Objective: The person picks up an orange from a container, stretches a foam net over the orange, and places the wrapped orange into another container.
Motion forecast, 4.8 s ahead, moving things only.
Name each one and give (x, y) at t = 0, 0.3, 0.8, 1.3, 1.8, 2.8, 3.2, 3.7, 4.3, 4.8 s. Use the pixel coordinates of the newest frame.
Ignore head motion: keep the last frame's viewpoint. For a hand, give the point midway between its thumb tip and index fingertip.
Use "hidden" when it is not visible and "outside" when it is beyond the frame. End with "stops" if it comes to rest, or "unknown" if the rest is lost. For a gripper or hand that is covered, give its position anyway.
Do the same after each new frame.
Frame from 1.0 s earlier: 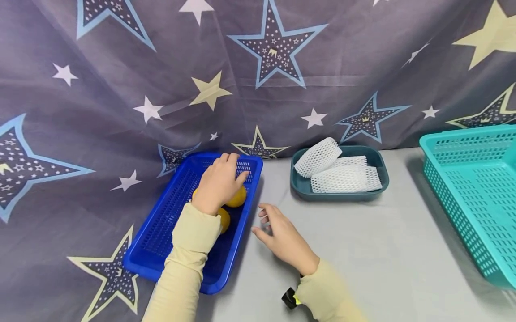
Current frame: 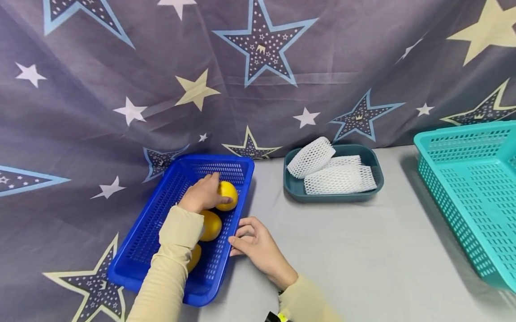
yellow-orange citrus fruit: (226, 195) (226, 196) (226, 195) (223, 185) (229, 181) (255, 201) (263, 200) (289, 209) (308, 221) (312, 226)
left hand: (220, 186) (220, 190) (221, 191) (218, 181) (224, 179) (252, 200) (259, 195) (281, 202) (299, 215) (306, 220)
right hand: (226, 231) (226, 231) (226, 231) (227, 231) (238, 215) (250, 203) (260, 200) (284, 208) (303, 221) (312, 225)

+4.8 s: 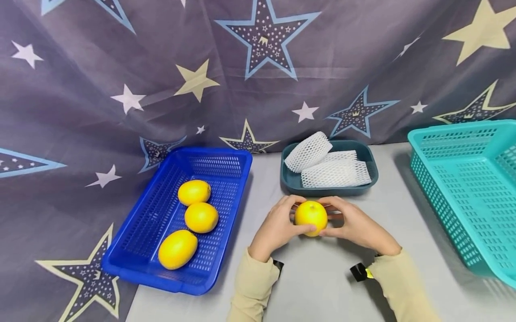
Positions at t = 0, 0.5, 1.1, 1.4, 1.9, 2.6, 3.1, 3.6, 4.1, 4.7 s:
white foam net sleeve: (329, 175) (329, 175) (329, 175) (329, 175) (328, 174) (335, 166) (308, 183) (297, 199) (314, 199) (302, 191)
left hand: (304, 213) (302, 211) (303, 212) (305, 213) (306, 214) (305, 214) (304, 206) (289, 198) (285, 188) (291, 190)
right hand: (309, 218) (309, 216) (332, 192) (351, 177) (340, 183) (355, 172) (333, 181) (313, 200) (309, 196) (320, 190)

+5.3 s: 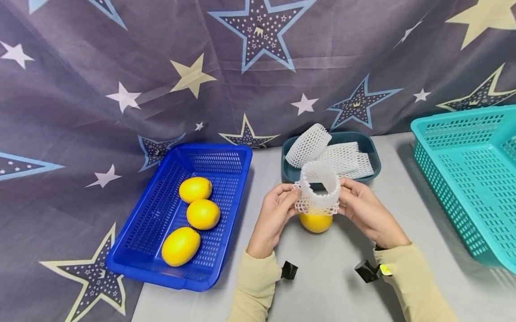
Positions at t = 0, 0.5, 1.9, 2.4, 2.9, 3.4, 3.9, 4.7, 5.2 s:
white foam net sleeve: (318, 188) (316, 195) (315, 204) (316, 209) (318, 214) (316, 213) stops
left hand: (294, 190) (294, 196) (293, 215) (292, 219) (291, 216) (292, 211) (303, 213) stops
right hand: (320, 187) (324, 198) (327, 208) (328, 213) (331, 213) (326, 205) (319, 207) (311, 213) (309, 212)

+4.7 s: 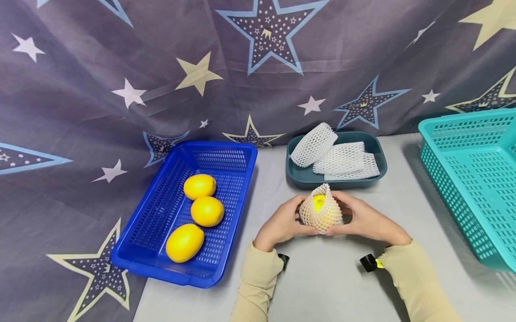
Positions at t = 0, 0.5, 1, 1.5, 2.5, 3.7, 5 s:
yellow-orange citrus fruit: (320, 211) (321, 210) (326, 203) (331, 198) (422, 184) (514, 154) (468, 154)
white foam net sleeve: (320, 210) (321, 210) (326, 203) (331, 198) (425, 185) outside (467, 152)
left hand: (309, 214) (309, 212) (311, 203) (315, 198) (386, 186) (459, 218) (465, 227)
right hand: (316, 212) (314, 211) (319, 200) (324, 194) (402, 179) (498, 151) (462, 156)

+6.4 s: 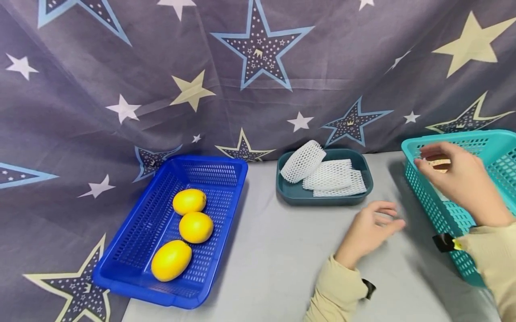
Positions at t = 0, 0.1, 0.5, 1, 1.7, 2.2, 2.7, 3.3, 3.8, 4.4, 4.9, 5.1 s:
left hand: (393, 215) (376, 208) (343, 194) (323, 189) (315, 183) (297, 159) (244, 149) (205, 170) (195, 193) (193, 197) stops
right hand: (408, 155) (402, 161) (375, 186) (345, 198) (317, 212) (303, 218) (292, 224) (244, 223) (225, 232) (219, 236) stops

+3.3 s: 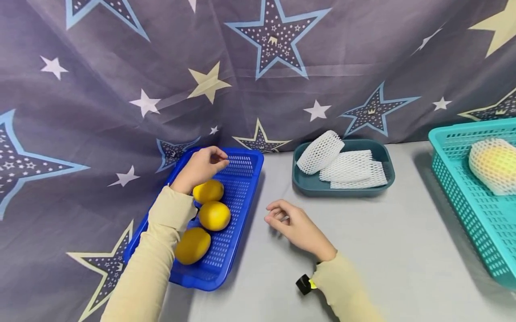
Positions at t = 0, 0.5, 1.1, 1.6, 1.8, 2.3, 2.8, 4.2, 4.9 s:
yellow-orange citrus fruit: (208, 191) (208, 191) (209, 190) (209, 192) (210, 192) (208, 190) (210, 184) (243, 198) (256, 197)
left hand: (221, 161) (212, 183) (210, 187) (210, 188) (209, 188) (208, 184) (208, 178) (240, 191) (253, 191)
right hand: (259, 213) (240, 221) (235, 225) (235, 226) (235, 226) (236, 226) (237, 225) (252, 197) (264, 196)

